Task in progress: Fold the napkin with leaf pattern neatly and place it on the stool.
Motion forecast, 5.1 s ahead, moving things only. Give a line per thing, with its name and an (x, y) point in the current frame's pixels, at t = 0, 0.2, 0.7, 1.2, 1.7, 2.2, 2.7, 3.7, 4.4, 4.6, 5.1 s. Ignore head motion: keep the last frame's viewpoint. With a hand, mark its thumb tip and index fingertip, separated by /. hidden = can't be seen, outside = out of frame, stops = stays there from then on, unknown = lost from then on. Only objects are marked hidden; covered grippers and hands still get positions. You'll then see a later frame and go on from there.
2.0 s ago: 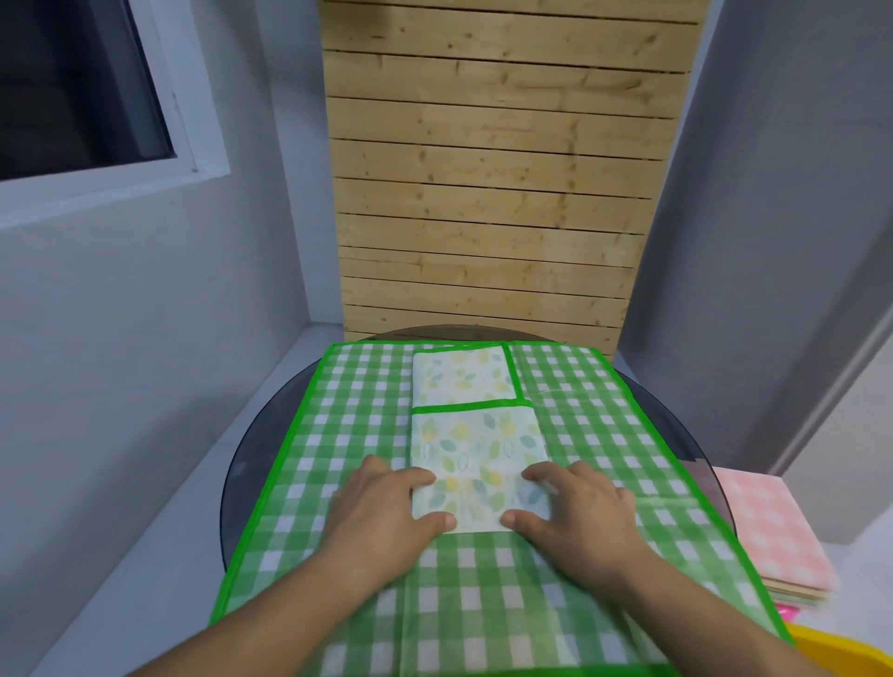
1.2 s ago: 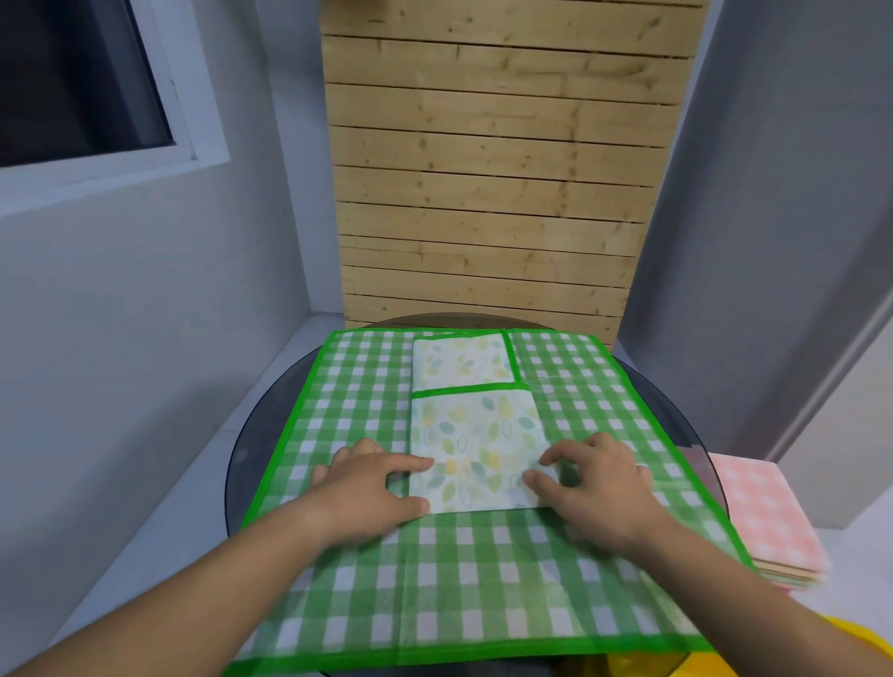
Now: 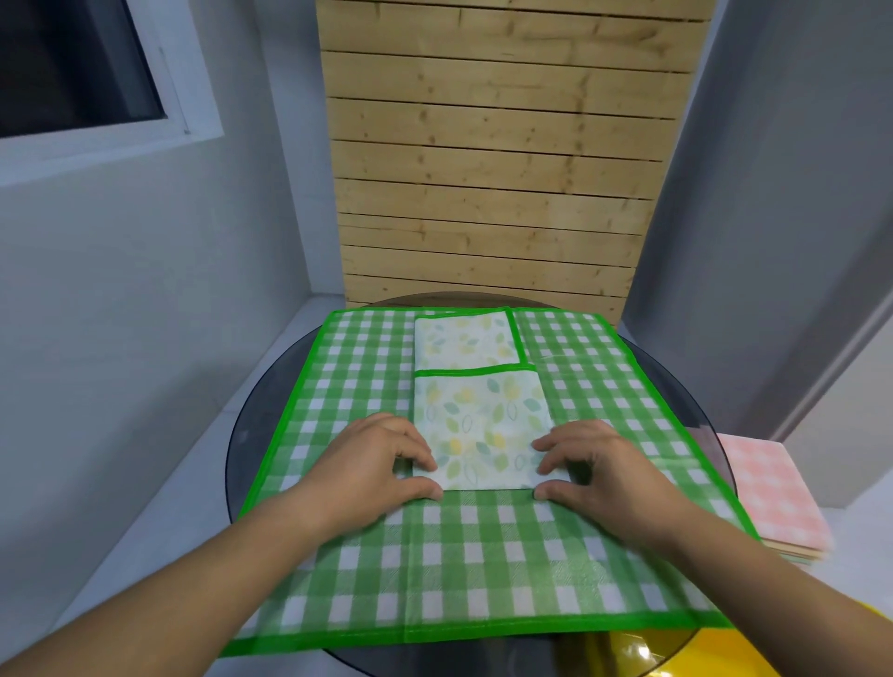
leaf pattern napkin: (477, 399) (476, 397) (478, 393) (484, 416) (493, 396) (484, 385) (483, 404) (481, 419) (495, 427) (499, 430) (487, 431)
left hand: (447, 490)/(440, 464) (446, 477)/(435, 460) (429, 433)/(433, 428) (439, 490)/(445, 422) (423, 394)/(447, 411) (424, 403)/(411, 425) (430, 412)/(410, 410) (440, 433)/(429, 402) (489, 410)/(492, 361) (497, 416)/(492, 374) (473, 400)/(475, 369)
right hand: (532, 493)/(535, 476) (531, 486)/(530, 467) (551, 439)/(538, 440) (583, 408)/(570, 431) (566, 339)/(578, 380) (534, 428)/(537, 424) (536, 435)/(550, 418) (538, 423)/(550, 413) (542, 415)/(532, 386) (549, 446)/(541, 428) (520, 396)/(519, 371)

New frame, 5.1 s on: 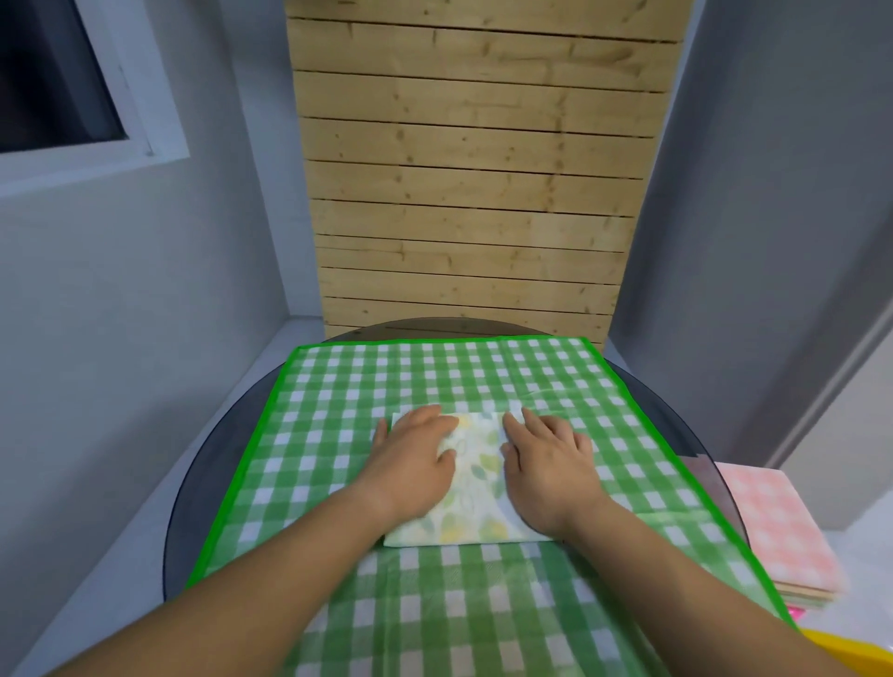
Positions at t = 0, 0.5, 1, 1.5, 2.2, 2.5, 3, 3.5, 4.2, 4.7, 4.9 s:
leaf pattern napkin: (472, 477) (478, 483) (481, 488) (473, 495) (482, 488) (487, 485) (644, 450) outside (769, 509) stops
left hand: (456, 444)/(457, 407) (426, 435)/(403, 401) (473, 479)/(445, 425) (454, 484)/(429, 429) (412, 461)/(390, 450) (436, 487)/(408, 460) (598, 483)/(577, 428) outside/(851, 488) (763, 511)/(709, 478) (752, 517)/(694, 476) (755, 516)/(696, 471)
right hand: (507, 438)/(505, 407) (516, 419)/(516, 405) (496, 445)/(509, 403) (491, 506)/(496, 446) (550, 462)/(554, 432) (551, 469)/(560, 470) (724, 462)/(716, 437) outside (831, 517)/(803, 506) (806, 525)/(801, 503) (818, 526)/(815, 499)

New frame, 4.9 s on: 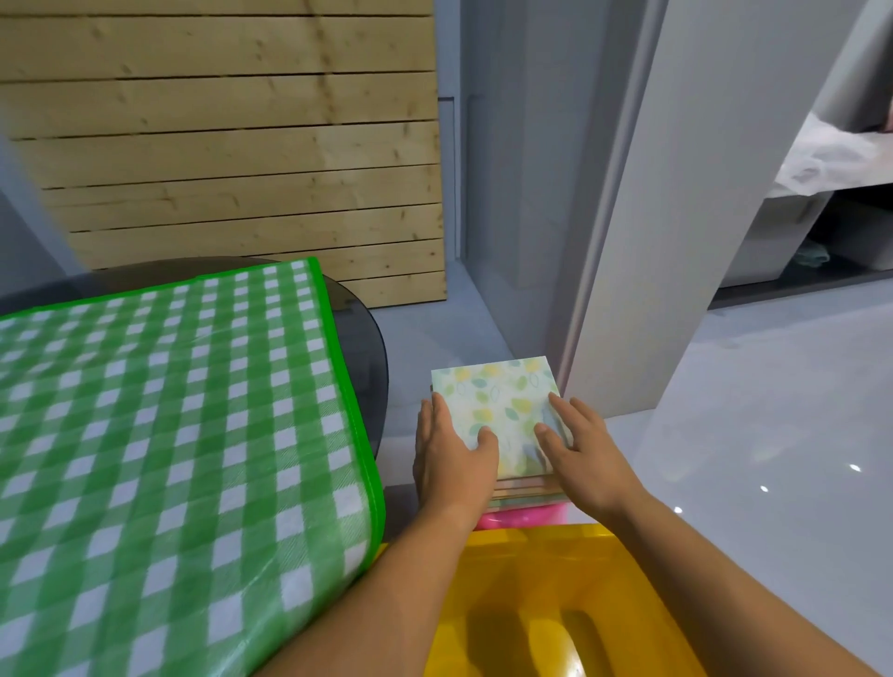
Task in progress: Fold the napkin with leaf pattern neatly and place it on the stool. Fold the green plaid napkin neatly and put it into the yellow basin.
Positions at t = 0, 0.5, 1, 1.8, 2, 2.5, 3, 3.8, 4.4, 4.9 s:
green plaid napkin: (154, 416) (154, 416) (154, 416) (213, 433) (210, 432) (205, 425) (183, 399) (264, 385) (251, 451) (262, 443)
left hand: (483, 422)/(432, 388) (517, 413)/(478, 384) (108, 502)/(131, 452) outside outside outside outside outside outside outside
right hand: (539, 418)/(552, 389) (583, 388)/(574, 376) (142, 475)/(165, 495) outside outside outside outside (145, 345)/(164, 361) (100, 429)/(119, 433) (99, 421)/(127, 424)

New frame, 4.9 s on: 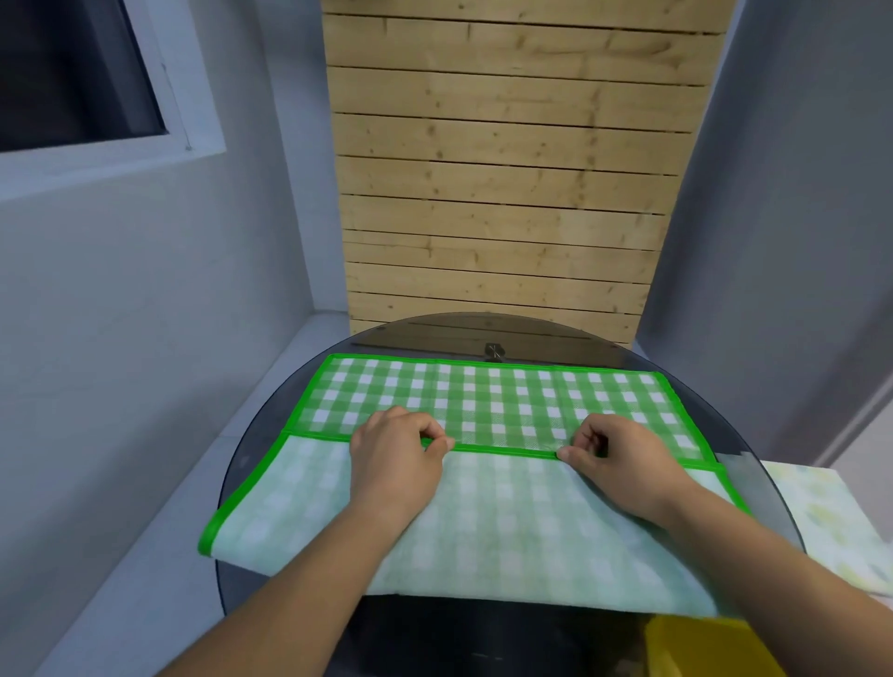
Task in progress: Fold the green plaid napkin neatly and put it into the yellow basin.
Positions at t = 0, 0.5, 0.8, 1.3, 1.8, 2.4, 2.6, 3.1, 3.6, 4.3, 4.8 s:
green plaid napkin: (500, 472) (498, 463) (495, 459) (514, 454) (513, 457) (474, 455) (477, 458) (476, 460) (487, 460) (462, 467) (488, 450)
left hand: (451, 433)/(443, 443) (453, 425)/(448, 432) (451, 447)/(463, 410) (438, 530)/(445, 473) (252, 528)/(272, 461) (456, 485)/(463, 441) (458, 487)/(460, 441) (456, 489)/(459, 440) (482, 475)/(467, 458) (480, 474)/(469, 454) (487, 471)/(471, 485)
right hand: (559, 449)/(582, 457) (481, 560)/(493, 472) (479, 561)/(494, 473) (488, 546)/(505, 467) (490, 545)/(504, 467) (462, 553)/(476, 470) (490, 548)/(509, 463) (644, 529)/(643, 447) (628, 472)/(636, 450) (511, 356)/(523, 345) (540, 333)/(553, 346)

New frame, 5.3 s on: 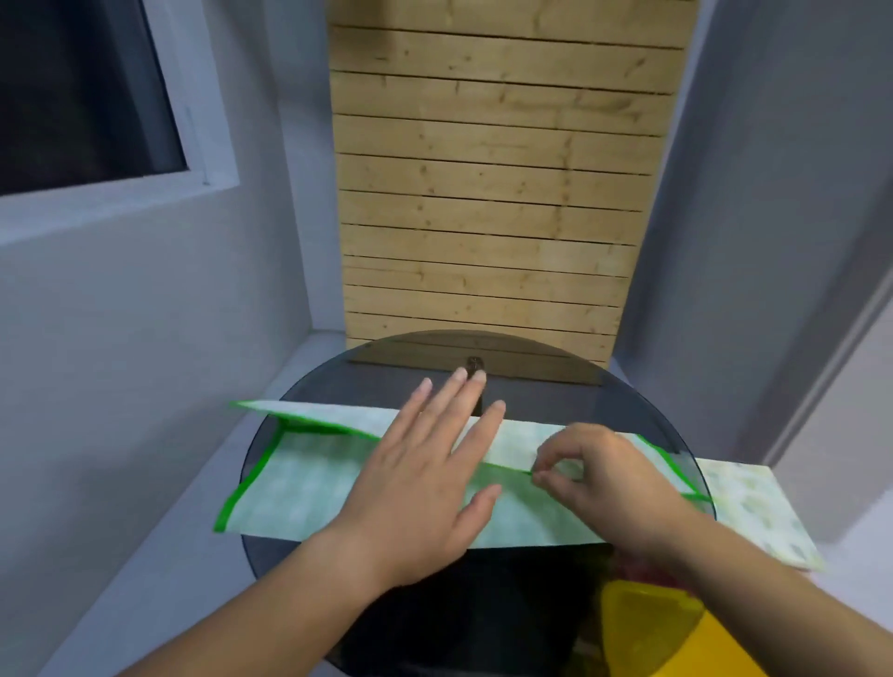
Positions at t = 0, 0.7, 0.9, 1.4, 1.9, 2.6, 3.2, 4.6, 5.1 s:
green plaid napkin: (495, 472) (470, 488) (473, 483) (468, 486) (464, 488) (469, 489) (465, 492) (469, 486) (474, 514)
left hand: (497, 480)/(498, 404) (480, 546)/(481, 479) (465, 520)/(477, 478) (457, 519)/(462, 467) (450, 455)/(432, 417) (445, 448)/(451, 408) (461, 464)/(451, 421) (446, 556)/(442, 504) outside/(446, 570)
right hand: (533, 478)/(536, 481) (550, 553)/(552, 557) (542, 537)/(548, 549) (477, 475)/(482, 432) (479, 473)/(480, 431) (479, 473)/(481, 431) (585, 461)/(598, 427) (517, 498)/(514, 472) outside/(515, 541)

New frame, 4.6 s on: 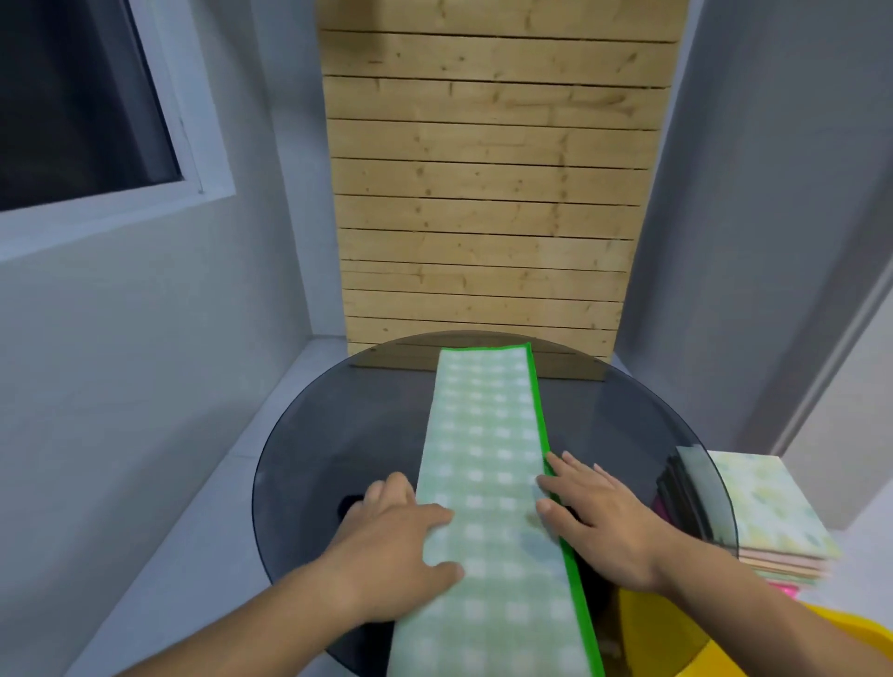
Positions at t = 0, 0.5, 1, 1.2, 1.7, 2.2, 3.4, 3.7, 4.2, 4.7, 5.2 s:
green plaid napkin: (486, 489) (494, 517) (502, 512) (504, 496) (503, 490) (501, 484) (505, 465) (505, 468) (508, 472) stops
left hand: (466, 561)/(458, 508) outside/(467, 575) outside/(484, 647) outside/(493, 633) outside/(480, 646) (499, 672)/(489, 637) (454, 492)/(448, 491) (450, 506)/(452, 486) (486, 531)/(465, 502) (512, 550)/(472, 509) (454, 549)/(455, 488)
right hand: (535, 499)/(529, 472) outside/(536, 543) outside outside/(560, 676) outside (551, 644)/(560, 648) (561, 521)/(577, 457) (555, 523)/(572, 482) (556, 534)/(557, 523) (516, 556)/(555, 536) (551, 556)/(559, 502)

